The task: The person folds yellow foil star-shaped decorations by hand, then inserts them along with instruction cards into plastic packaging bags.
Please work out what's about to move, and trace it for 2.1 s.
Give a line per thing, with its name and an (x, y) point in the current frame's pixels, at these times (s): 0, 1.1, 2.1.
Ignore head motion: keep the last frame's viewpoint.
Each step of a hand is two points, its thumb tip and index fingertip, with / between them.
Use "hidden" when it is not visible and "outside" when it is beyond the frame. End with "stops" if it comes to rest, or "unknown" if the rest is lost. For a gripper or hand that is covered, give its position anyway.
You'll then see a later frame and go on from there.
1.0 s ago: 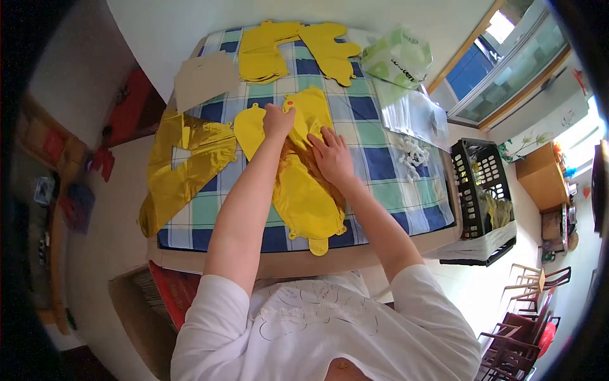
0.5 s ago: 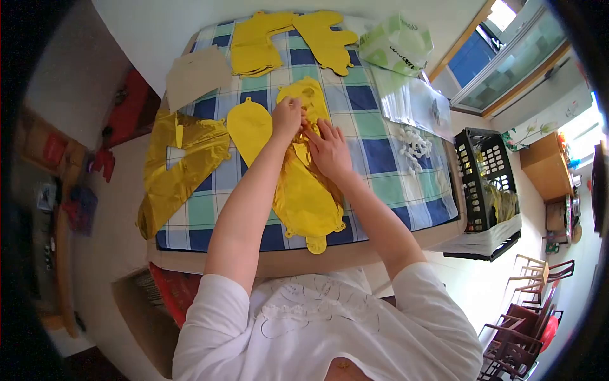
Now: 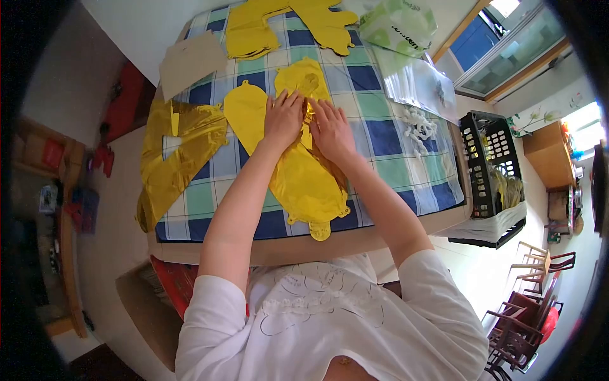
yellow foil balloon decoration: (300, 157) (289, 154) (311, 149)
left hand: (300, 109)/(300, 96) (235, 127)/(239, 122) (300, 132)/(295, 113)

